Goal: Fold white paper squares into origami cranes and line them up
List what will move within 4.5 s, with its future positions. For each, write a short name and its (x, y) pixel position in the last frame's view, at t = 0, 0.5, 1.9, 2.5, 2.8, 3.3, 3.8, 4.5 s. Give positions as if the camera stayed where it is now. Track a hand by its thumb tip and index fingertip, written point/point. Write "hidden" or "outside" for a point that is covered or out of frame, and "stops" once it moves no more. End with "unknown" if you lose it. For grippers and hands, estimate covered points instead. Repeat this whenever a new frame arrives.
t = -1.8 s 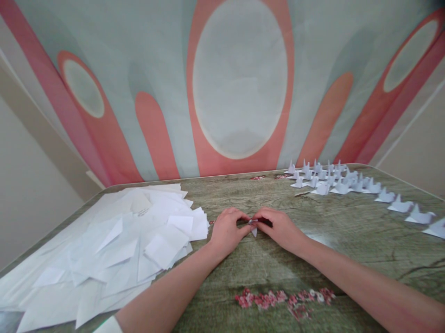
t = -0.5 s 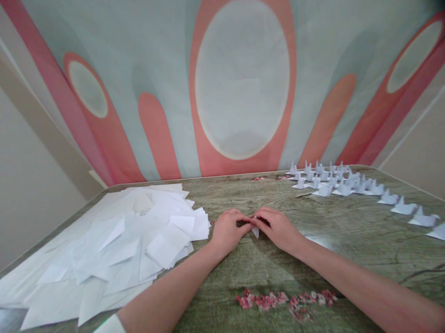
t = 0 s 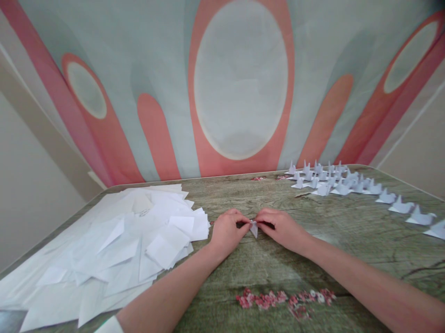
left hand: (249, 225)/(252, 225) (250, 227)/(253, 227) (250, 227)/(249, 231) (245, 233)/(252, 230) (245, 233)/(253, 228) (242, 235)/(254, 228) stops
right hand: (259, 224)/(253, 227) (260, 225)/(254, 228) (258, 230)/(255, 234) (264, 230)/(255, 231) (265, 229)/(254, 232) (263, 236)/(254, 231) (266, 244)/(255, 235) (269, 226)/(258, 230)

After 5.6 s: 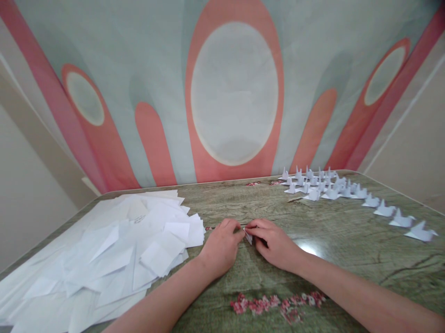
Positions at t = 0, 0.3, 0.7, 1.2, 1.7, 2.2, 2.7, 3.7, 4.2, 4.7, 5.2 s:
left hand: (237, 242)/(246, 239) (248, 238)/(249, 237) (250, 242)/(248, 236) (246, 237)/(249, 235) (245, 234)/(247, 234) (245, 234)/(249, 233) (247, 233)/(248, 231) (247, 243)/(249, 235) (246, 241)/(247, 240) (244, 237)/(245, 230) (247, 240)/(249, 229)
right hand: (259, 239)/(243, 236) (254, 239)/(244, 236) (253, 235)/(245, 238) (254, 229)/(253, 236) (253, 232)/(251, 235) (252, 231)/(250, 231) (251, 228)/(250, 231) (258, 235)/(254, 235) (257, 244)/(253, 245) (257, 238)/(254, 236) (260, 239)/(253, 235)

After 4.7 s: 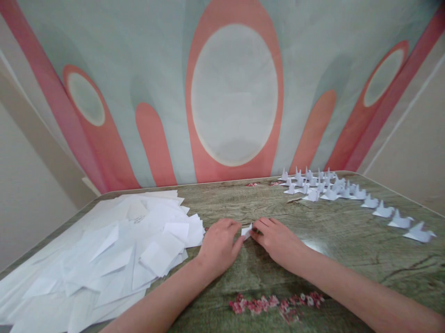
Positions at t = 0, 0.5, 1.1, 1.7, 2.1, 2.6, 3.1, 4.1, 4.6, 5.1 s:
left hand: (243, 237)/(244, 230) (246, 241)/(248, 229) (241, 244)/(251, 227) (245, 238)/(253, 228) (240, 226)/(248, 220) (244, 230)/(248, 229) (243, 230)/(247, 221) (241, 233)/(247, 225) (243, 233)/(248, 230) (243, 235)/(248, 233)
right hand: (256, 238)/(254, 237) (259, 239)/(252, 235) (262, 238)/(250, 236) (252, 238)/(250, 241) (247, 242)/(251, 241) (248, 234)/(250, 238) (250, 235)/(250, 238) (251, 237)/(249, 235) (253, 237)/(250, 235) (253, 230)/(255, 236)

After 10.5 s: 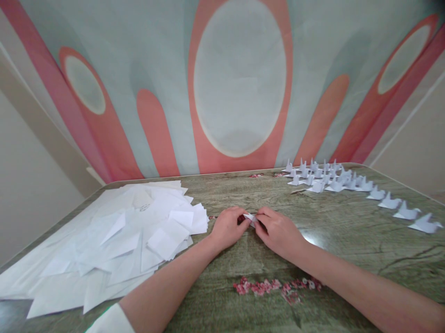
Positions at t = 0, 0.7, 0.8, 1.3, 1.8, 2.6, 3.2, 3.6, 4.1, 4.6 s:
left hand: (249, 221)/(250, 221) (249, 223)/(249, 223) (249, 222)/(249, 224) (248, 220)/(249, 219) (251, 219)/(253, 216) (250, 217)/(251, 217) (252, 216)/(249, 217) (252, 216)/(246, 214) (251, 216)/(246, 212) (251, 218)/(243, 211)

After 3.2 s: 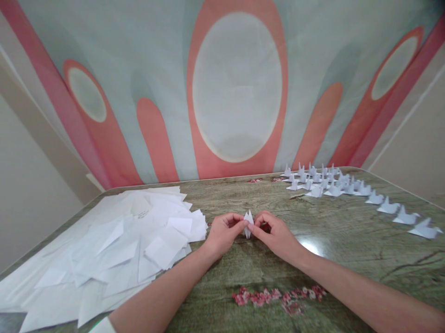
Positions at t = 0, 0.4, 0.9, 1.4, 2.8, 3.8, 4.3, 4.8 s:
partly folded white paper crane: (248, 224) (249, 224) (249, 225) (249, 226) (247, 222) (242, 219) (242, 218) (239, 216)
left hand: (250, 223)/(248, 224) (250, 223)/(245, 220) (250, 223)/(245, 219) (249, 225)/(242, 218) (248, 221)/(238, 217) (242, 215)/(235, 213) stops
right hand: (252, 226)/(257, 231) (251, 226)/(254, 228) (252, 225)/(256, 229) (252, 227)/(256, 233) (249, 230)/(257, 242) (249, 230)/(248, 239) (249, 230)/(249, 238) (248, 236)/(248, 242)

